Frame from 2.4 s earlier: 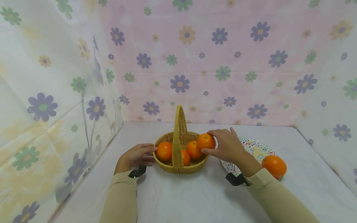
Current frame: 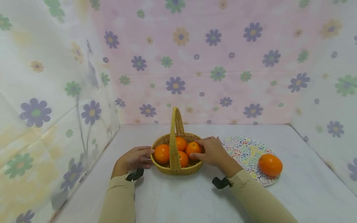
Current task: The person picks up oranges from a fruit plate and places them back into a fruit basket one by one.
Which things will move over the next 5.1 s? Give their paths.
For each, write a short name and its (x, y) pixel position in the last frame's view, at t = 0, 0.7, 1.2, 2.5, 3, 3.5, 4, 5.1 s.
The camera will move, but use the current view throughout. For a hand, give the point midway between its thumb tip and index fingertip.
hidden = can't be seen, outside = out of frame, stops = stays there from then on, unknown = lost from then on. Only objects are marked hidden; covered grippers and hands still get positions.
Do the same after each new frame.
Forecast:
orange: (270, 165) (270, 165) (270, 165) (269, 164) (268, 164) (262, 160) (252, 152) (226, 141)
right hand: (188, 148) (197, 149) (216, 150) (257, 166) (260, 165) (254, 160) (245, 152) (221, 141)

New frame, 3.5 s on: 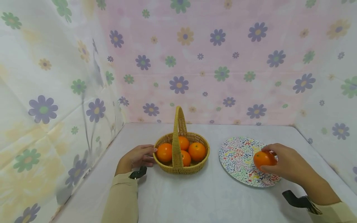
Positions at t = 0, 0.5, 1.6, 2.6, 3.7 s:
orange: (265, 161) (255, 153) (229, 141) (209, 132) (188, 140)
right hand: (256, 160) (248, 153) (223, 141) (205, 131) (185, 139)

